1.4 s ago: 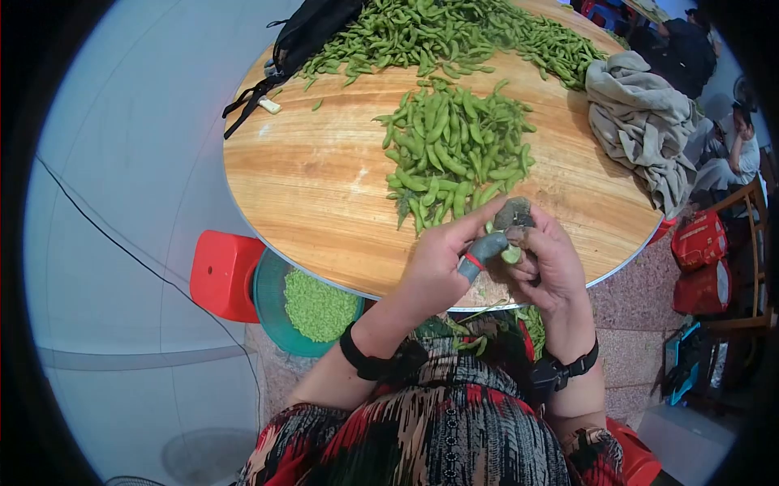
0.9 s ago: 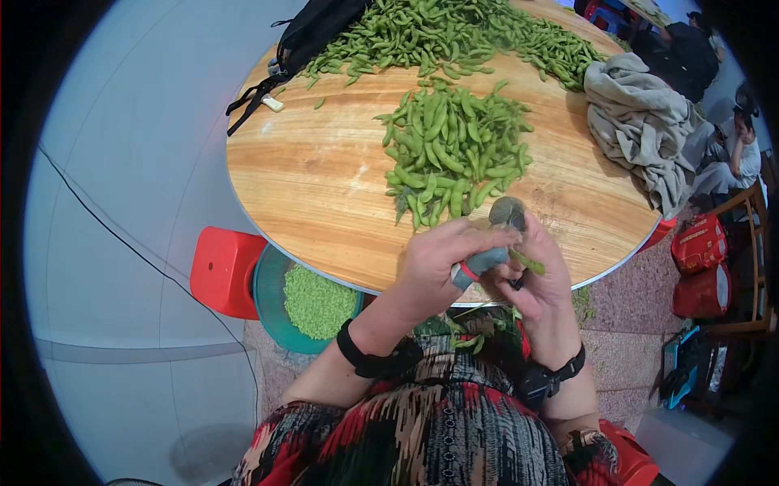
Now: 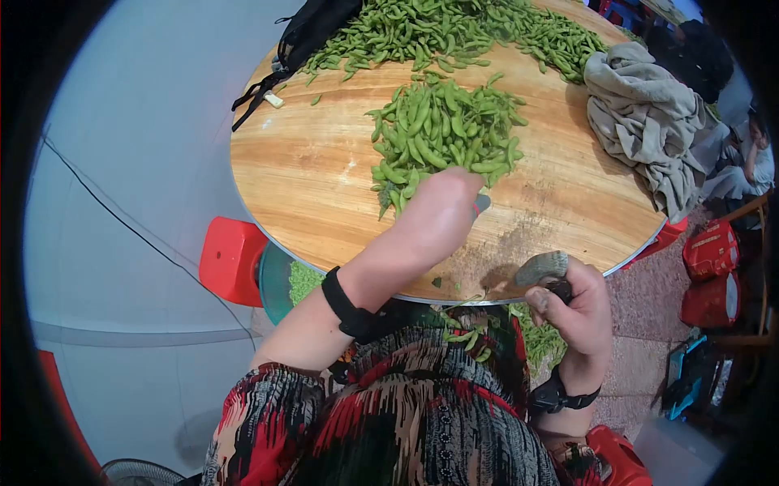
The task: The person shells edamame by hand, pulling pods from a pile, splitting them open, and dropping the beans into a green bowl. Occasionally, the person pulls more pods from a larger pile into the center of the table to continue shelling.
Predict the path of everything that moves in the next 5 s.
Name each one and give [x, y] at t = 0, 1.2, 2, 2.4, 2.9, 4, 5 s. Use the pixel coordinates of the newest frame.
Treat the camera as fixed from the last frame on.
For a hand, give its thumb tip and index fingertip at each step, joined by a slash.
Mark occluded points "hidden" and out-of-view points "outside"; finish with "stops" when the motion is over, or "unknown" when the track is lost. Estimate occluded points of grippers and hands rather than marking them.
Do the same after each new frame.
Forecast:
green edamame pod: hidden [479, 206] [414, 229] [417, 221] [434, 249] hidden hidden
left hand: [479, 200]/[480, 187] [418, 216]/[428, 202] [407, 213]/[415, 214] [429, 238]/[431, 229] [436, 265]/[436, 199] [402, 221]/[414, 202] [427, 239]/[433, 217]
right hand: [527, 294]/[520, 281] [494, 216]/[502, 216] [434, 234]/[422, 242] [437, 240]/[430, 238] [450, 232]/[455, 209] [473, 213]/[485, 204] [469, 226]/[477, 216]

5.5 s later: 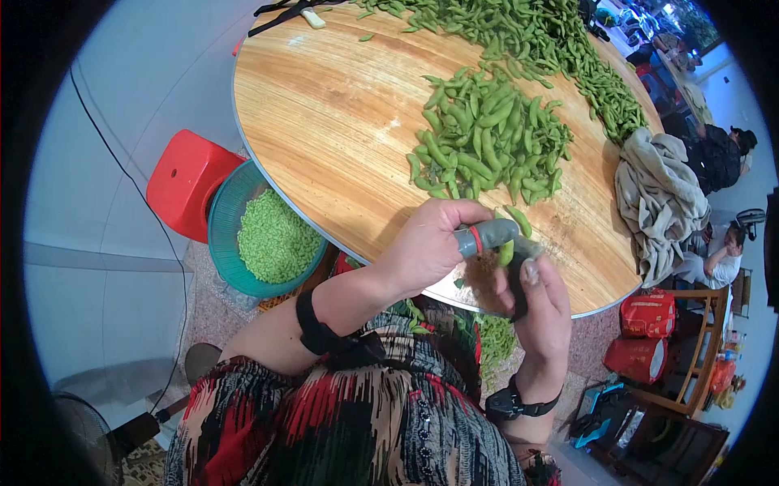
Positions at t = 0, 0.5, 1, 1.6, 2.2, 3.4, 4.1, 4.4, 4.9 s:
green edamame pod: [505, 252] [507, 261] [510, 209] [525, 205] [524, 239] hidden hidden hidden hidden
green edamame pod: hidden hidden hidden hidden hidden [536, 218] [506, 249] [508, 251] [509, 216]
handful of shelled edamame beans: [470, 234] [482, 232] [489, 213] hidden hidden [492, 202] [481, 217] [485, 219] [489, 216]
left hand: [505, 235]/[510, 238] [517, 240]/[513, 238] [526, 227]/[529, 211] [513, 216]/[526, 186] [516, 231]/[521, 215] [511, 218]/[523, 200] [522, 233]/[511, 229] [526, 237]/[516, 236] [514, 231]/[520, 215]
right hand: [530, 256]/[506, 256] [520, 260]/[502, 259] [527, 237]/[513, 238] [543, 217]/[540, 211] [554, 217]/[553, 200] [539, 236]/[540, 231] [530, 255]/[508, 272] [524, 251]/[507, 249] [524, 240]/[517, 249]

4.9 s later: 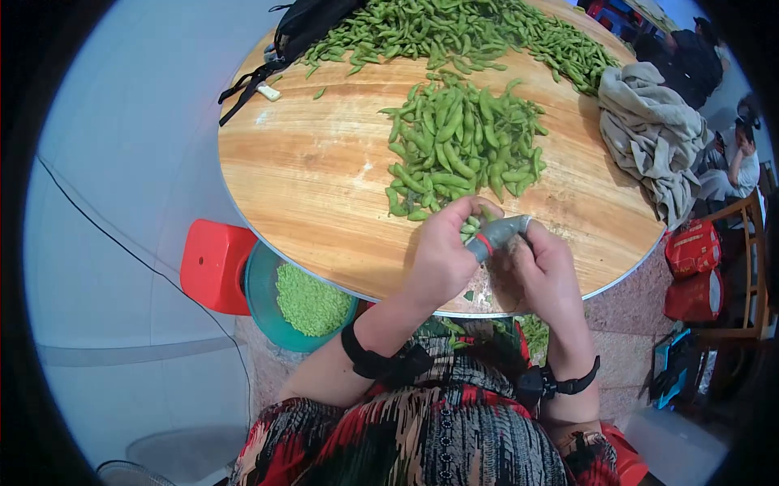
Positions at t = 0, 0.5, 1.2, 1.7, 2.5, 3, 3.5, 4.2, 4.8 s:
green edamame pod: hidden hidden hidden [479, 233] [493, 254] [498, 269] [412, 265] hidden hidden
green edamame pod: hidden hidden hidden hidden hidden hidden hidden [477, 254] [496, 263]
handful of shelled edamame beans: [470, 226] [474, 225] [339, 274] hidden hidden hidden hidden hidden hidden
left hand: [499, 232]/[500, 214] [486, 240]/[499, 195] [342, 266]/[351, 253] [284, 271]/[279, 249] [496, 267]/[489, 246] [500, 283]/[503, 261] [410, 280]/[414, 258] [469, 280]/[473, 257] [488, 256]/[498, 250]
right hand: [512, 237]/[510, 247] [521, 221]/[518, 219] [511, 285]/[511, 281] [492, 245]/[499, 249] [519, 274]/[512, 301] [509, 277]/[503, 290] [440, 260]/[445, 255] [492, 269]/[495, 268] [505, 264]/[494, 281]

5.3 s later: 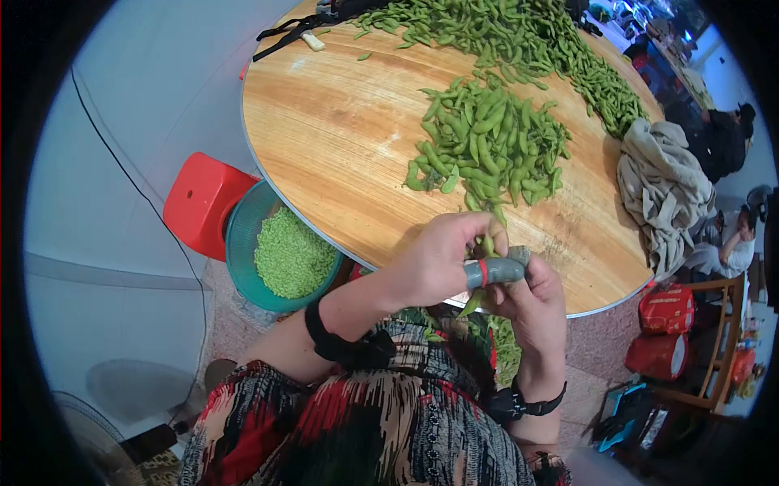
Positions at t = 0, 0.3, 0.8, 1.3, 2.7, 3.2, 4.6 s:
green edamame pod: [489, 247] [493, 255] [501, 240] [487, 268] hidden hidden hidden
left hand: [505, 277]/[503, 263] [482, 279]/[496, 265] [488, 256]/[489, 248] [487, 246]/[496, 241] [453, 191]/[473, 170] [491, 250]/[498, 221] [442, 165]/[450, 152]
right hand: [504, 268]/[498, 269] [512, 273]/[490, 251] [494, 263]/[490, 255] [505, 259]/[482, 241] [481, 233]/[493, 227] [505, 238]/[500, 239] [495, 251]/[503, 243]

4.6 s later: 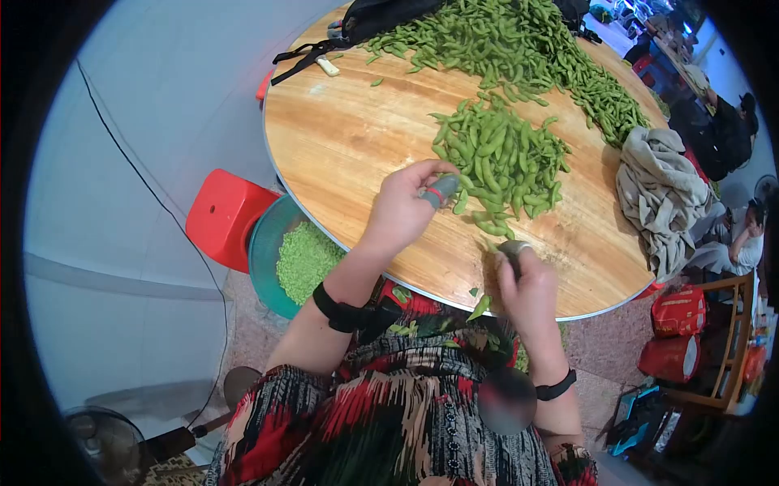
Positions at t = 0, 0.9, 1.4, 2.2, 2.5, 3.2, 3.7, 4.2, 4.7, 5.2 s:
green edamame pod: [491, 247] [495, 258] [494, 243] [501, 279] [487, 269] hidden hidden hidden hidden hidden
left hand: [450, 188]/[457, 175] [489, 254]/[492, 248] [497, 257]/[496, 246] [491, 253]/[496, 259] [490, 253]/[490, 251] [491, 254]/[502, 236] [488, 247]/[488, 240] [506, 252]/[506, 249] [493, 253]/[504, 228] [480, 243]/[485, 230]
right hand: [498, 261]/[505, 254] [501, 256]/[493, 268] [509, 256]/[498, 256] [503, 276]/[494, 287] [496, 268]/[496, 277] [513, 248]/[512, 254] [509, 255]/[496, 271] [503, 264]/[492, 263] [524, 237]/[518, 234] [510, 228]/[506, 232]

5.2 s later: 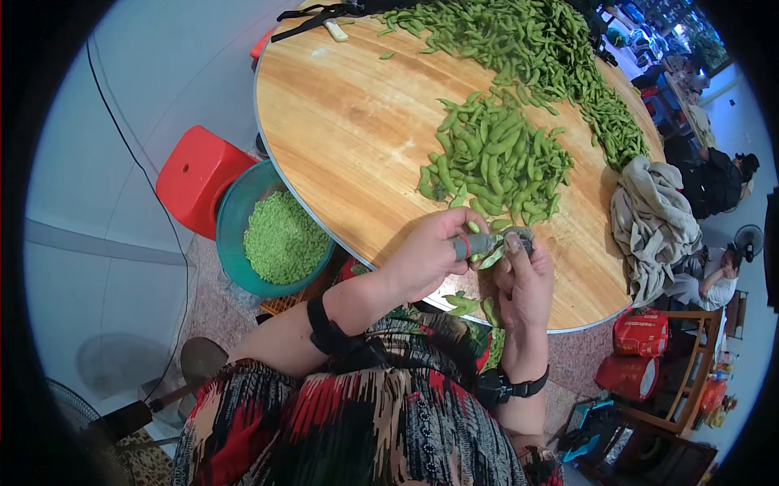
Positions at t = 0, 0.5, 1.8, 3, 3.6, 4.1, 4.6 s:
left hand: [479, 246]/[487, 234] [467, 239]/[474, 233] [501, 247]/[499, 233] [441, 201]/[456, 192] [446, 211]/[454, 203] [465, 238]/[472, 233] [472, 239]/[470, 237]
right hand: [513, 236]/[507, 238] [494, 243]/[500, 235] [511, 257]/[500, 264] [507, 294]/[502, 293] [483, 237]/[497, 230] [480, 242]/[467, 253] [483, 258]/[468, 278]

